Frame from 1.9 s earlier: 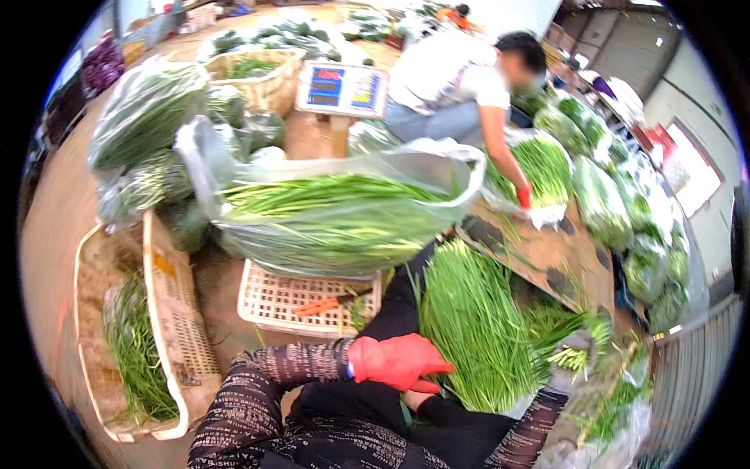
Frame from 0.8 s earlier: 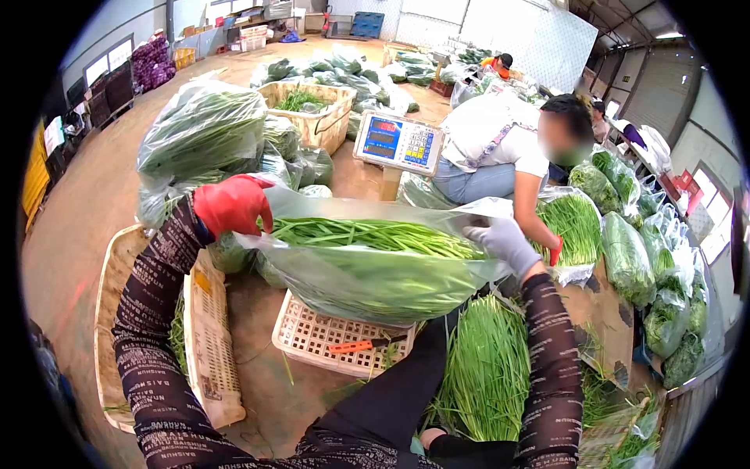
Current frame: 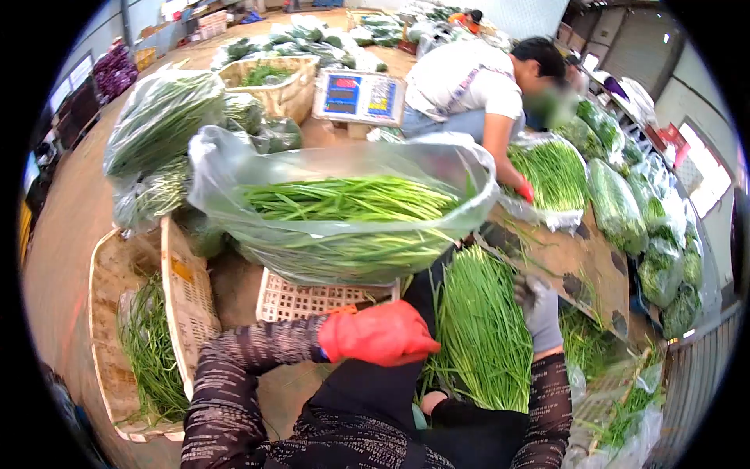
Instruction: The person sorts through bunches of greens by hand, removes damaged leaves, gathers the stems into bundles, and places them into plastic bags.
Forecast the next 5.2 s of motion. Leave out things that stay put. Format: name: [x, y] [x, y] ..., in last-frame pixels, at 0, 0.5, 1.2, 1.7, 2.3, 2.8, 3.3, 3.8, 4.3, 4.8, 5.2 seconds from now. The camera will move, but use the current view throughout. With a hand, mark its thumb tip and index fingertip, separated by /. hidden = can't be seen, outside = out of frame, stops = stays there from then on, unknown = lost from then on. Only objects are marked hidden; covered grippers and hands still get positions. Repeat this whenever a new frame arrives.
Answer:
bunch of green chives: hidden hidden hidden hidden [544, 361] [485, 319] [442, 307] [441, 311] [459, 319] [469, 318] [435, 307]
left hand: [422, 358]/[434, 348] [451, 423]/[453, 422] [456, 399]/[463, 391] [471, 397]/[491, 375] [501, 383]/[500, 389] [478, 344]/[486, 348] [453, 339]/[461, 340] [453, 338]/[460, 338] [455, 359]/[458, 347] [458, 354]/[463, 347] [443, 336]/[450, 330]
right hand: [531, 278]/[523, 272] [518, 400]/[521, 396] [503, 370]/[510, 362] [528, 358]/[529, 358] [564, 349]/[558, 347] [614, 373]/[610, 372] [531, 376]/[539, 358] [575, 410]/[574, 414] [515, 401]/[526, 386] [488, 396]/[501, 389] [468, 373]/[481, 364]

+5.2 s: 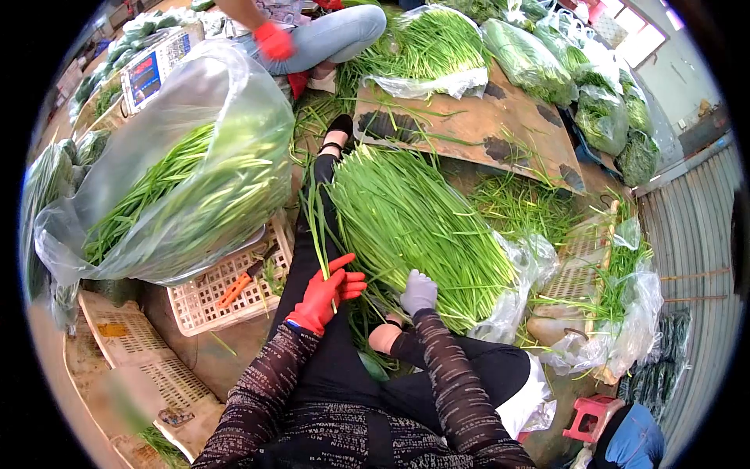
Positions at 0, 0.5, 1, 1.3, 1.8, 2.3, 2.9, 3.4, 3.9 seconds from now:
bunch of green chives: [319, 240] [324, 239] [330, 241] [331, 240] [358, 250] [419, 255] [422, 251] [416, 263] [413, 265]
left hand: [342, 270]/[351, 258] [347, 267]/[357, 256] [351, 266]/[361, 256] [353, 267]/[362, 257] [378, 283]/[392, 273] [394, 291]/[397, 291] [401, 303]/[398, 305] [392, 320]/[393, 315] [390, 317]/[392, 316]
right hand: [407, 291]/[418, 276] [467, 264]/[476, 245] [489, 278]/[497, 281] [459, 298]/[482, 278] [485, 287]/[497, 282] [443, 305]/[432, 307] [432, 307]/[431, 306] [418, 326]/[415, 323] [416, 321]/[415, 316]

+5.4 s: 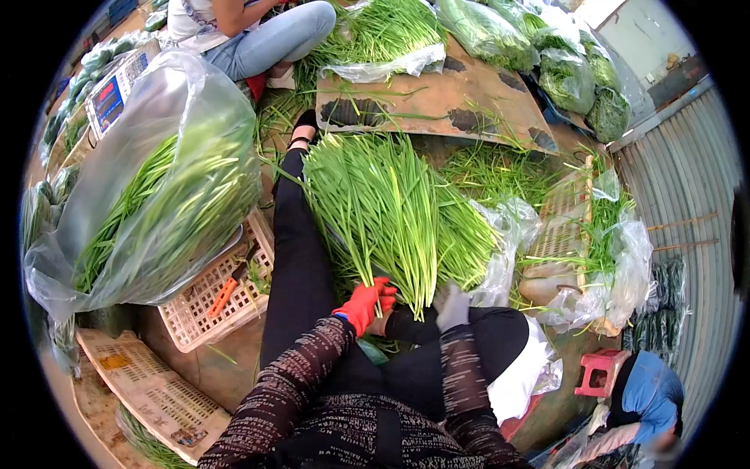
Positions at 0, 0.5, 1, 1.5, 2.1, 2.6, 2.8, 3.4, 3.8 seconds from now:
bunch of green chives: [396, 237] [389, 230] [380, 228] [391, 244] [380, 234] [375, 225] [373, 223] [383, 229] [360, 223]
left hand: [382, 282]/[387, 282] [397, 282]/[403, 289] [377, 270]/[395, 280] [392, 305]/[389, 304] [372, 288]/[380, 284] [381, 283]/[383, 289] [380, 285]/[382, 290] [383, 284]/[393, 287] [367, 275]/[389, 287]
right hand: [452, 280]/[444, 282] [389, 300]/[389, 286] [415, 269]/[417, 273] [388, 294]/[384, 286] [403, 287]/[416, 275] [380, 282]/[380, 277] [380, 285]/[383, 279] [402, 283]/[424, 269] [373, 292]/[387, 274]

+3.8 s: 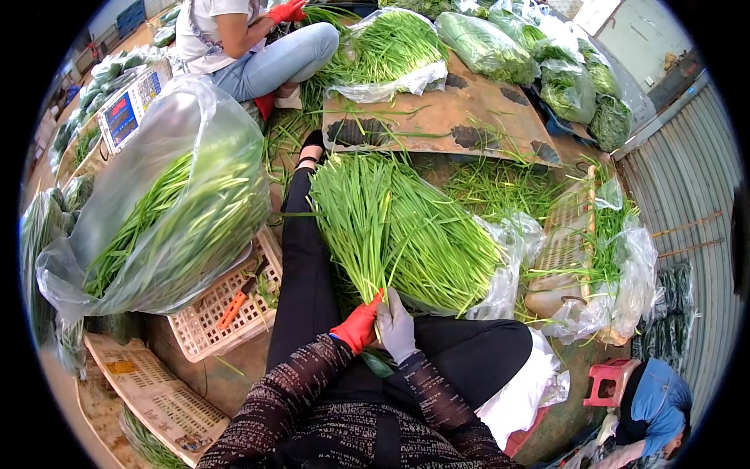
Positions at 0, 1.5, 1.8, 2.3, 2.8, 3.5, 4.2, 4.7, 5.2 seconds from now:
bunch of green chives: [366, 240] [388, 257] [382, 257] stops
left hand: [373, 291]/[394, 302] [369, 293]/[400, 303] [384, 299]/[400, 306] [379, 296]/[403, 316] [375, 295]/[402, 308] [388, 303]/[398, 308] [384, 298]/[403, 309] [391, 305]/[399, 318] [390, 301]/[402, 311]
right hand: [377, 306]/[392, 289] [403, 295]/[417, 283] [397, 283]/[412, 278] [411, 261]/[415, 253] [406, 266]/[412, 268] [409, 261]/[413, 264] [418, 268]/[417, 271] [353, 339]/[344, 347] [545, 215]/[561, 205]

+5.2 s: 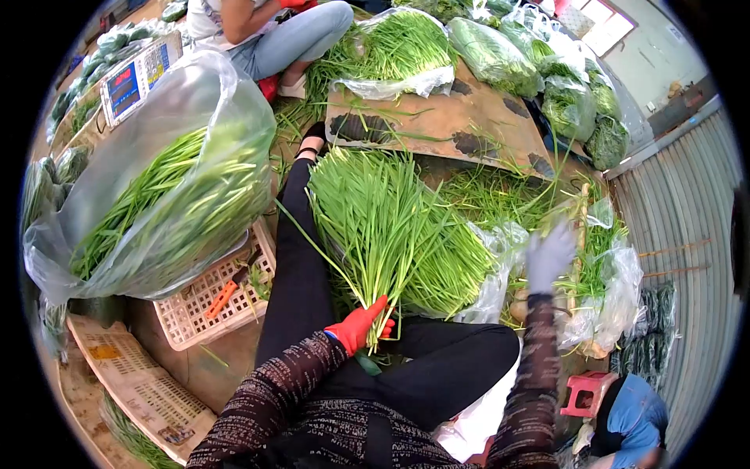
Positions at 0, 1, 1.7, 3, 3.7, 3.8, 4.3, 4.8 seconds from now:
bunch of green chives: [379, 252] [374, 251] [376, 253] [372, 250] [420, 253] [424, 259] [473, 254] [119, 55]
left hand: [384, 300]/[394, 311] [385, 310]/[397, 311] [382, 327]/[395, 328] [386, 313]/[394, 319] [387, 331]/[380, 314] [375, 301]/[373, 299] [370, 321]/[353, 314] [98, 220]/[83, 192]
right hand: [542, 229]/[558, 220] [412, 263]/[403, 260] [431, 228]/[432, 207] [446, 293]/[446, 288] [404, 294]/[394, 295] [402, 305]/[393, 306] [464, 291]/[445, 273] [129, 148]/[124, 131]

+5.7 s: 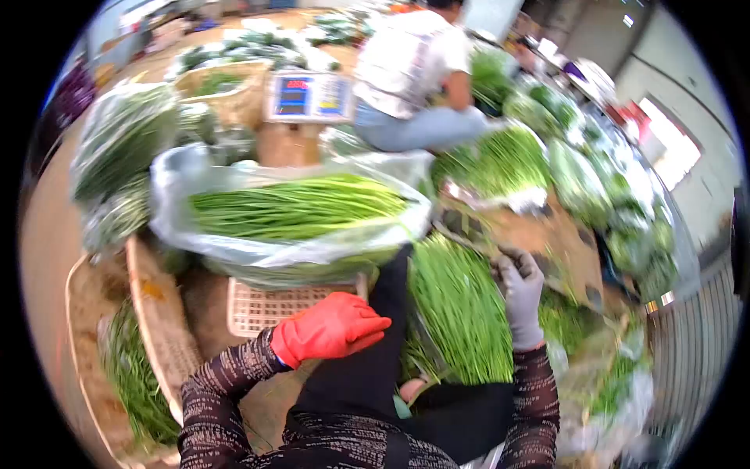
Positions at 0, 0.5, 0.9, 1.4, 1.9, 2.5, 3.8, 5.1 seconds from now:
bunch of green chives: hidden hidden hidden [493, 332] [510, 320] [466, 348] [486, 333] [479, 335]
left hand: [378, 341]/[386, 328] [450, 393]/[461, 385] [415, 378]/[408, 372] [429, 387]/[424, 381] [444, 387]/[445, 385] [455, 380]/[463, 391] [445, 381]/[447, 377] [440, 377]/[443, 355]
right hand: [502, 259]/[500, 249] [543, 377]/[542, 374] [488, 373]/[513, 364] [510, 375]/[515, 372] [519, 361]/[512, 360] [454, 386]/[438, 390] [480, 367]/[476, 360] [491, 389]/[490, 378]

